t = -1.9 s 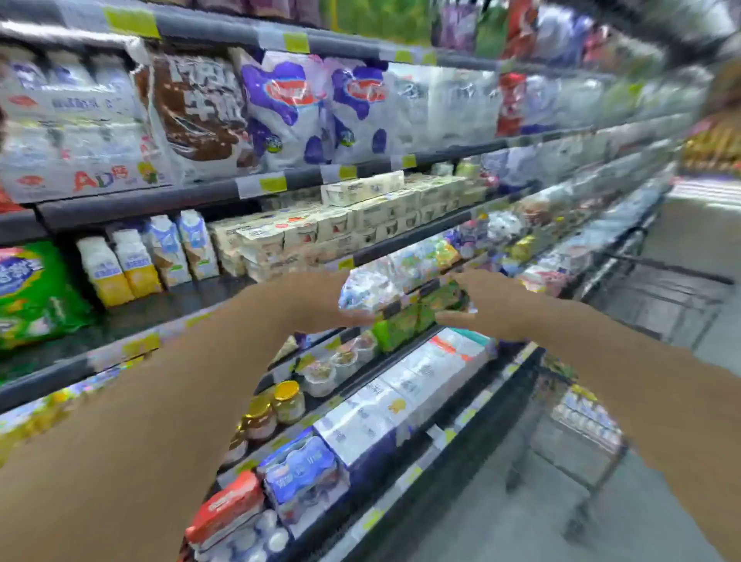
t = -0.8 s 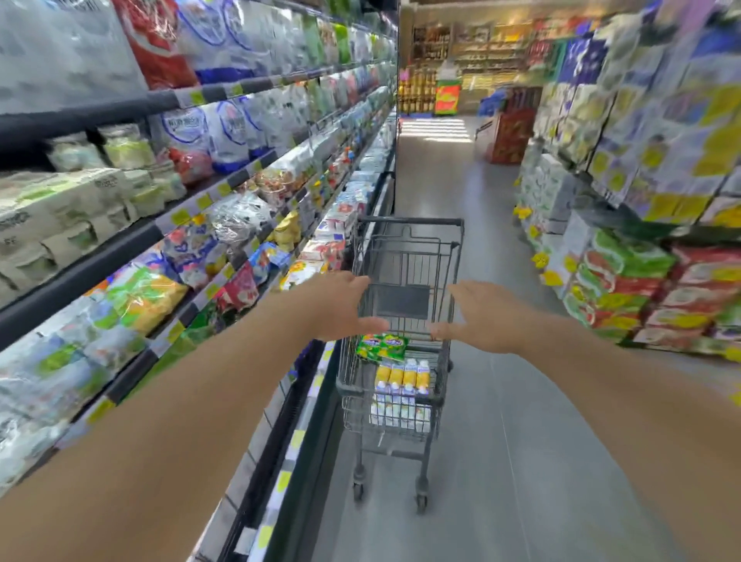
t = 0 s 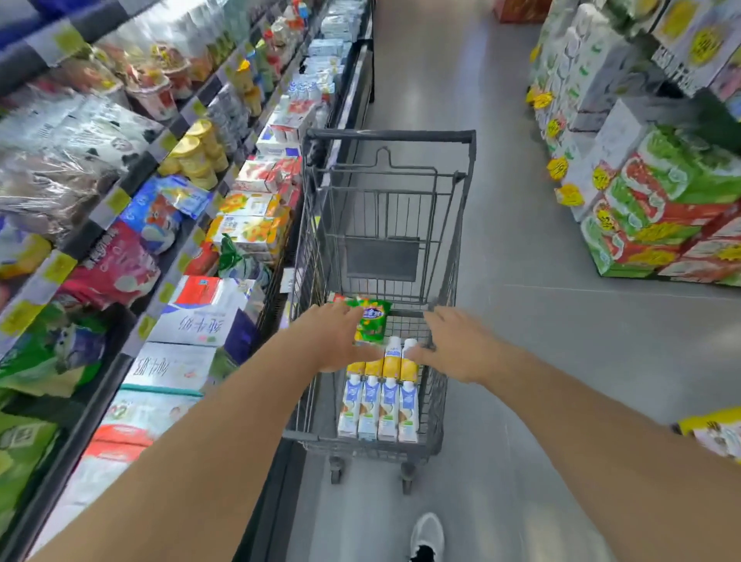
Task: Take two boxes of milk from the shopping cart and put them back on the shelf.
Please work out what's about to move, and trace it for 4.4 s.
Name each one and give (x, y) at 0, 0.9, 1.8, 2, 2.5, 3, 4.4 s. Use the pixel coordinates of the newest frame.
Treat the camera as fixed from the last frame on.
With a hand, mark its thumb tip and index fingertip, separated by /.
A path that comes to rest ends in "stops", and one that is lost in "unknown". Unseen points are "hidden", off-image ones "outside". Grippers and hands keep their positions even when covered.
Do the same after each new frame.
blue and white milk carton: (350, 407) (353, 411) (349, 374) (329, 310) (132, 162) hidden hidden
blue and white milk carton: (409, 413) (411, 419) (397, 374) (392, 306) (272, 129) hidden hidden
left hand: (385, 351)/(362, 302) (365, 397)/(346, 394) (361, 371)/(349, 370) (343, 305)/(329, 303) (162, 154)/(140, 157) unknown
right hand: (405, 348)/(427, 309) (397, 407)/(408, 404) (377, 370)/(393, 365) (372, 304)/(390, 292) (234, 129)/(258, 114) unknown

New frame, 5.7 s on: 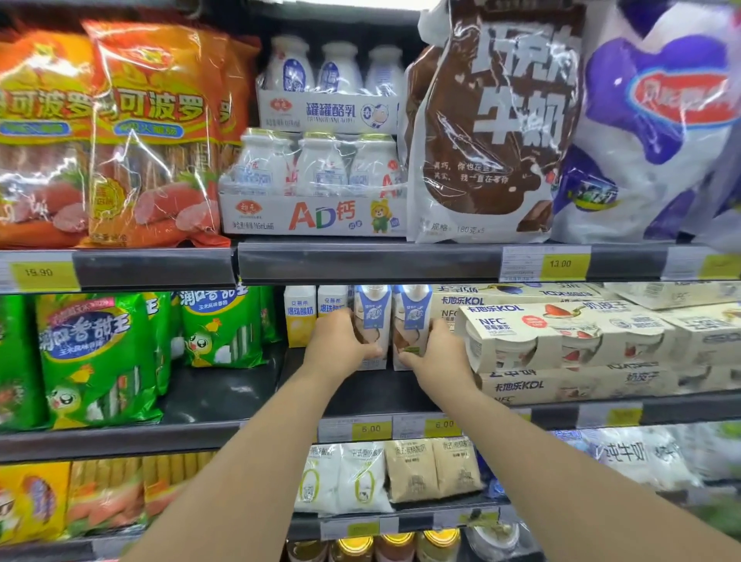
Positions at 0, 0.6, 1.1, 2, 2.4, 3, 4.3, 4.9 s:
blue and white milk carton: (411, 326) (411, 324) (413, 306) stops
left hand: (384, 350)/(367, 331) (382, 351)/(364, 333) (379, 363)/(353, 350) outside outside outside outside outside
right hand: (402, 353)/(420, 336) (394, 343)/(421, 342) (392, 346)/(415, 356) outside outside unknown

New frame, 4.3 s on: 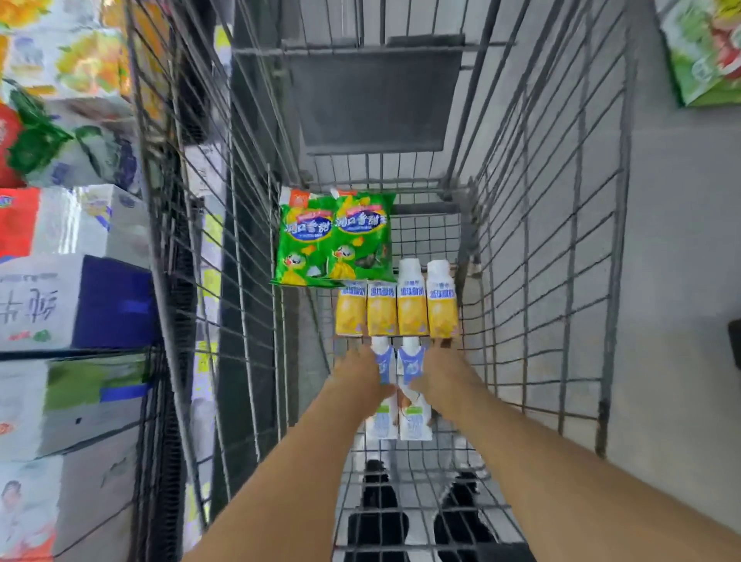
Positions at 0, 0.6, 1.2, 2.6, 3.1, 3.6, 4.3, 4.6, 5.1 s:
blue and white milk carton: (381, 390) (383, 399) (349, 315) hidden hidden hidden hidden hidden hidden
blue and white milk carton: (413, 390) (414, 398) (420, 308) hidden hidden hidden hidden hidden hidden
left hand: (396, 382)/(367, 354) (391, 397)/(377, 388) (373, 320)/(348, 264) unknown
right hand: (410, 384)/(419, 369) (392, 399)/(414, 385) (393, 328)/(422, 266) unknown

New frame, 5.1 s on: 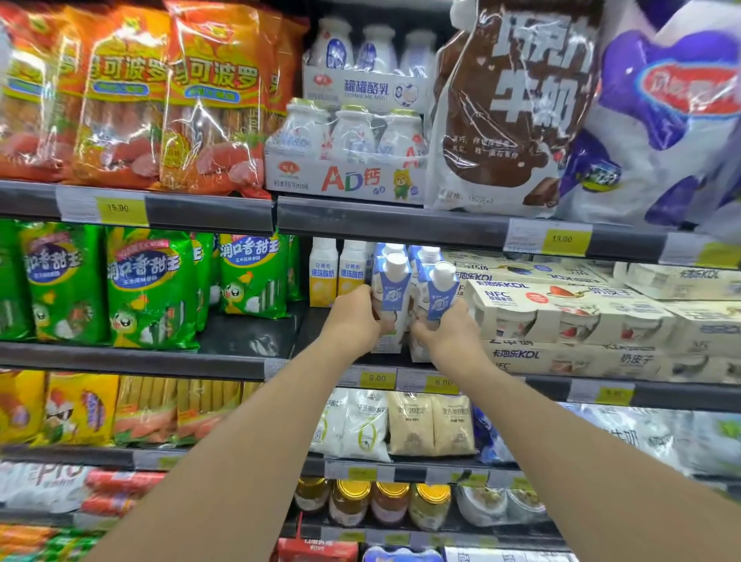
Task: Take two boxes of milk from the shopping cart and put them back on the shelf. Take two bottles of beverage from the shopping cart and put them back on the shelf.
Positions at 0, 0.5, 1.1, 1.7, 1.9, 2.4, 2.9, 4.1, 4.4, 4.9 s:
left hand: (394, 323)/(381, 306) (393, 342)/(369, 317) (525, 400)/(487, 363) outside outside unknown
right hand: (415, 320)/(441, 312) (418, 329)/(445, 322) (556, 405)/(564, 402) outside unknown

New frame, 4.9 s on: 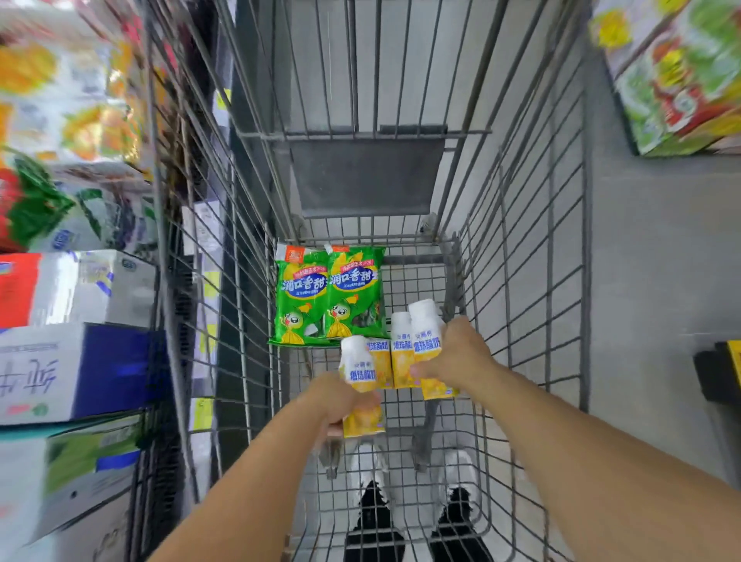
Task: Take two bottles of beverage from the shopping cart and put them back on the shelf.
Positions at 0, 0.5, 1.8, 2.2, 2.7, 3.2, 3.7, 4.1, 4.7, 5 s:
yellow and white yogurt drink bottle: (360, 386) outside hidden hidden hidden hidden hidden hidden hidden hidden
left hand: (378, 399)/(367, 397) (166, 106)/(87, 38) unknown

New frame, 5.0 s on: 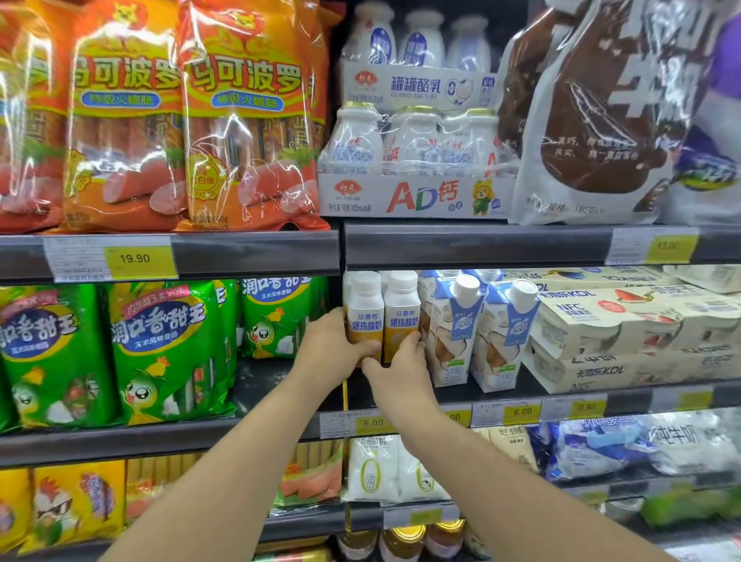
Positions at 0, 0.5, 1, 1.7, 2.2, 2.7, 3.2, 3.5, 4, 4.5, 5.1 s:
left hand: (379, 342)/(363, 316) (373, 345)/(348, 322) (356, 414)/(330, 363) outside/(678, 468) outside unknown
right hand: (370, 355)/(417, 325) (370, 365)/(409, 335) (379, 421)/(391, 392) outside outside unknown

